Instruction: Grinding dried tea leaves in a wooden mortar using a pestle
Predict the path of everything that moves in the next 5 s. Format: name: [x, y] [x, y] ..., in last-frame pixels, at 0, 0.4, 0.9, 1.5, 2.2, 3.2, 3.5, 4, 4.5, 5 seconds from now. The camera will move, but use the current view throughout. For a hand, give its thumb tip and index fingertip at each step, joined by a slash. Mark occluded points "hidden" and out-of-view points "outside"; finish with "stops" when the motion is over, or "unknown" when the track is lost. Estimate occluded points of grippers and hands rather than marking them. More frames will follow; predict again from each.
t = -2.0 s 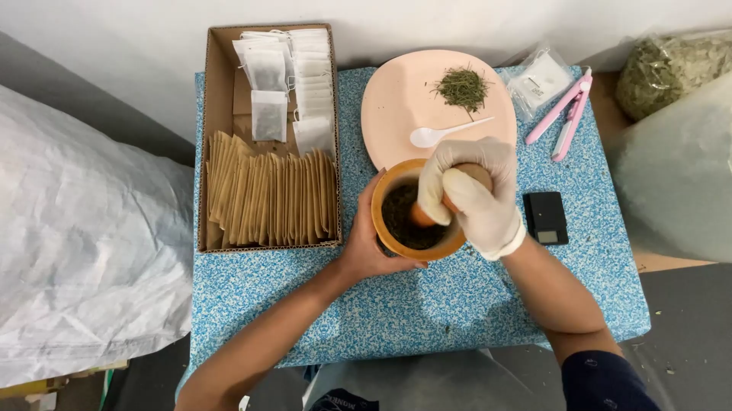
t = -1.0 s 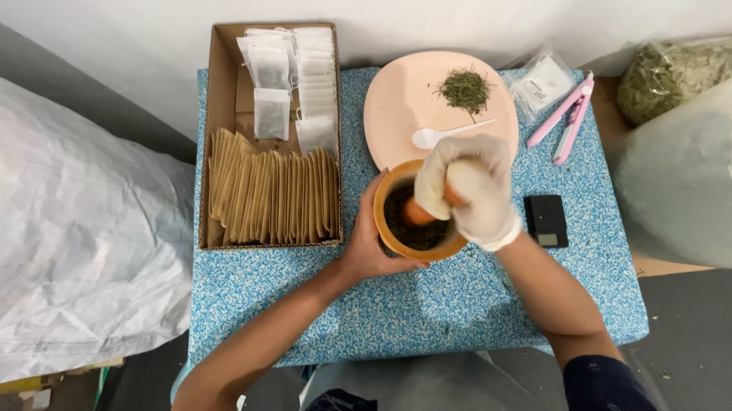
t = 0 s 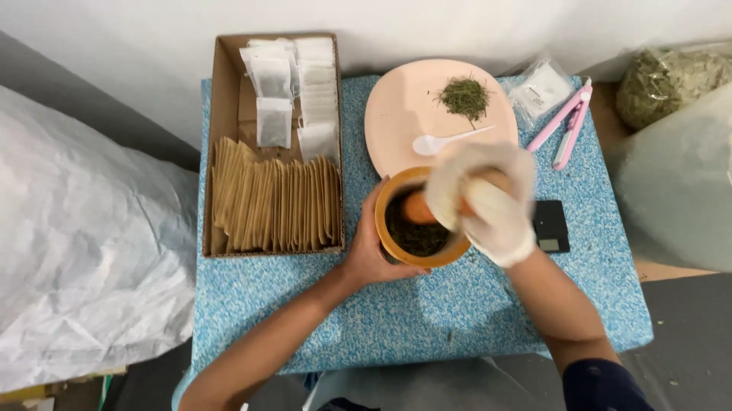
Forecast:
wooden pestle: [452, 200] [452, 203] [438, 193] [440, 200] [460, 207] [453, 203] [464, 214] [467, 223] [461, 191] [452, 227]
left hand: [428, 275]/[383, 176] [430, 275]/[385, 174] [428, 276]/[384, 178] [427, 275]/[384, 176] [427, 275]/[383, 176] [430, 275]/[394, 181] [434, 274]/[397, 178] [428, 276]/[398, 181] [429, 266]/[409, 177] [427, 268]/[401, 177]
right hand: [449, 177]/[448, 221] [477, 172]/[452, 201] [466, 168]/[426, 189] [399, 217]/[412, 200] [428, 230]/[439, 193] [460, 153]/[458, 187] [481, 161]/[475, 208] [459, 205]/[480, 254] [470, 191]/[487, 218] [475, 235]/[483, 268]

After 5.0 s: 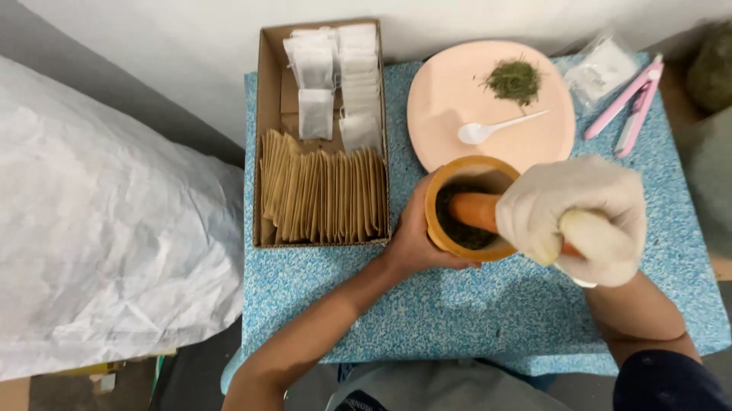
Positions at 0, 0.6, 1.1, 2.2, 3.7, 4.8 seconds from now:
wooden pestle: [517, 220] [541, 206] [525, 184] [538, 205] [512, 195] [541, 194]
right hand: [544, 229]/[555, 265] [574, 215]/[590, 252] [545, 189]/[571, 207] [549, 210]/[563, 209] [536, 209]/[548, 235] [554, 194]/[551, 221]

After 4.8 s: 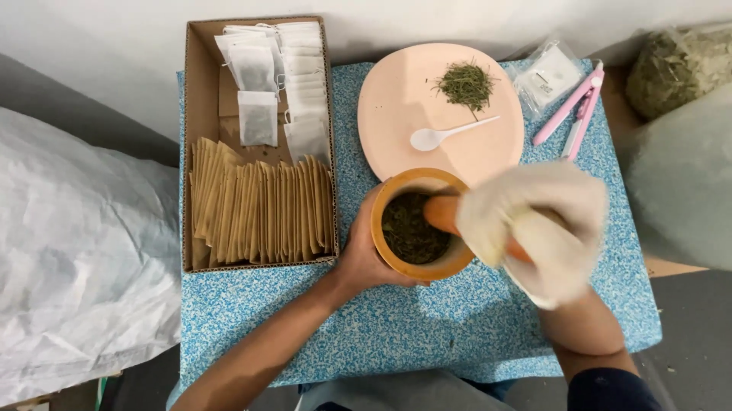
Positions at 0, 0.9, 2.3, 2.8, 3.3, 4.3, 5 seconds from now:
wooden pestle: [483, 226] [483, 232] [457, 223] [480, 228] [470, 231] [451, 218] [462, 224]
right hand: [496, 226]/[493, 256] [497, 231]/[509, 252] [484, 224]/[471, 247] [491, 231]/[497, 263] [442, 210]/[445, 223] [475, 229]/[463, 234] [482, 217]/[474, 233]

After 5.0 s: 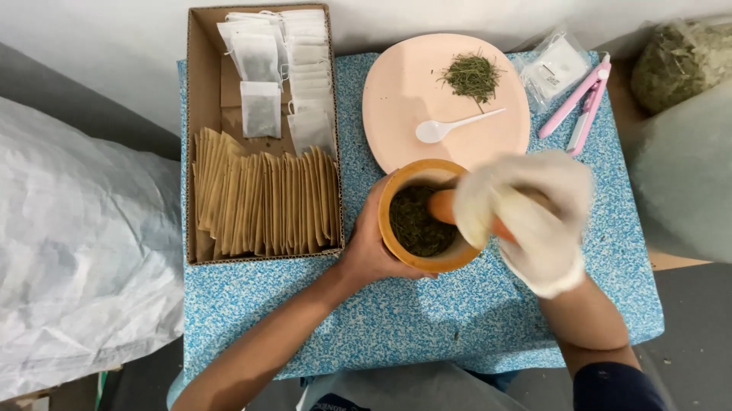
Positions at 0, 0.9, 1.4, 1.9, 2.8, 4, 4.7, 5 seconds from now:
wooden pestle: [478, 215] [462, 217] [474, 236] [474, 223] [469, 212] [477, 221] [458, 217] [455, 222]
right hand: [499, 207]/[490, 224] [472, 204]/[466, 233] [499, 242]/[488, 265] [472, 233]/[482, 242] [472, 212]/[480, 228] [485, 209]/[516, 231] [484, 227]/[494, 232] [460, 231]/[469, 223]

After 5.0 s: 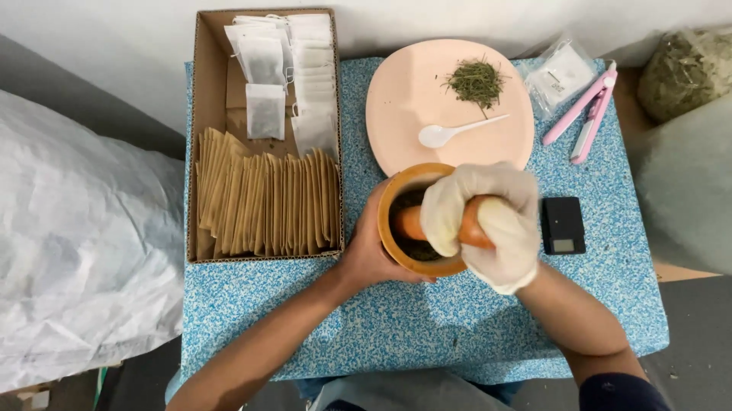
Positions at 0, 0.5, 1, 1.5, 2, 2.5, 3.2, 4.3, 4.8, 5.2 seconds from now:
wooden pestle: [451, 223] [494, 224] [463, 209] [452, 225] [481, 222] [471, 211] [486, 214] [464, 215] [456, 214] [456, 232]
right hand: [456, 232]/[464, 223] [487, 227]/[488, 242] [487, 179]/[471, 215] [515, 198]/[483, 232] [538, 203]/[491, 237] [495, 181]/[465, 228] [487, 205]/[524, 224] [473, 226]/[471, 239] [469, 206]/[442, 246] [448, 224]/[435, 269]

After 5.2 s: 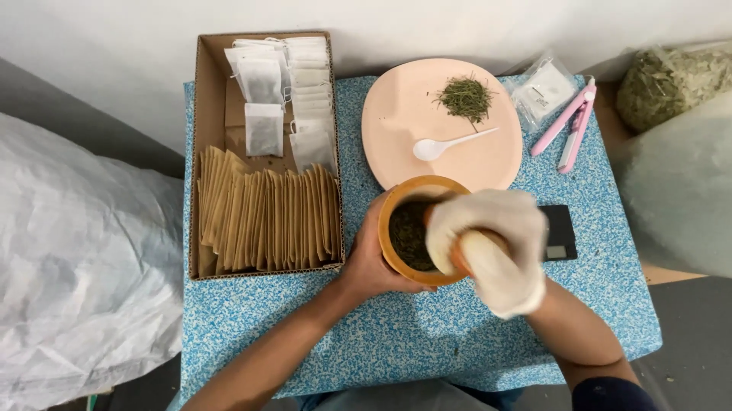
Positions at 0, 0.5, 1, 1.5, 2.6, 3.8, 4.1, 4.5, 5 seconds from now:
wooden pestle: [459, 237] [463, 228] [483, 236] [451, 228] [468, 238] [472, 228] [491, 237] [493, 241] [459, 229]
right hand: [451, 230]/[439, 275] [487, 209]/[459, 238] [483, 218]/[466, 262] [451, 204]/[439, 237] [497, 235]/[461, 276] [485, 215]/[458, 250] [510, 210]/[471, 245] [510, 242]/[490, 263] [480, 201]/[457, 243]

